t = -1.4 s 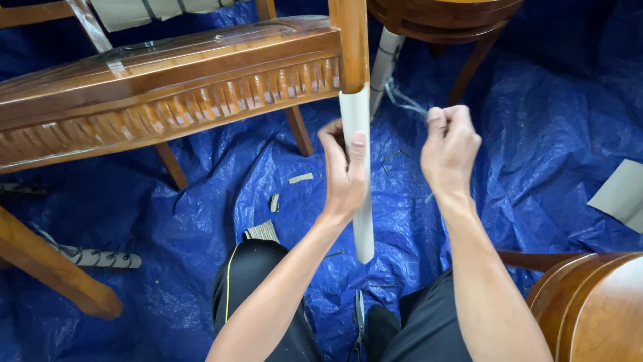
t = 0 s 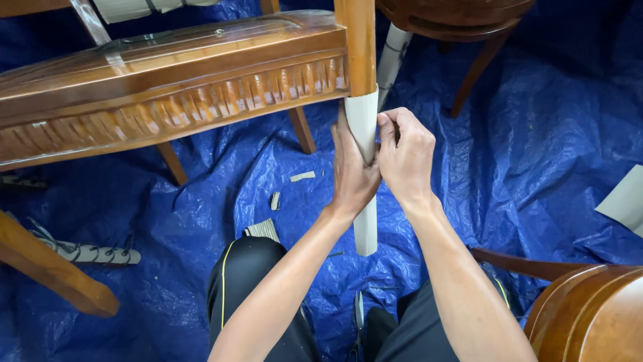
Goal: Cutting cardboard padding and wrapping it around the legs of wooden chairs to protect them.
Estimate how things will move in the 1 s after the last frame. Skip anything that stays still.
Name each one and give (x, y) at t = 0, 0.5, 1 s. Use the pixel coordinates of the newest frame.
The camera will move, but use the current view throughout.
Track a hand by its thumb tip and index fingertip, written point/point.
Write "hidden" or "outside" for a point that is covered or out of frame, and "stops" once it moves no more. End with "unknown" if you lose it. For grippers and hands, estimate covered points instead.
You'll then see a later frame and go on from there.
left hand: (387, 142)/(340, 99) (390, 146)/(352, 102) (367, 146)/(349, 103)
right hand: (381, 113)/(382, 120) (360, 121)/(368, 115) (357, 121)/(370, 118)

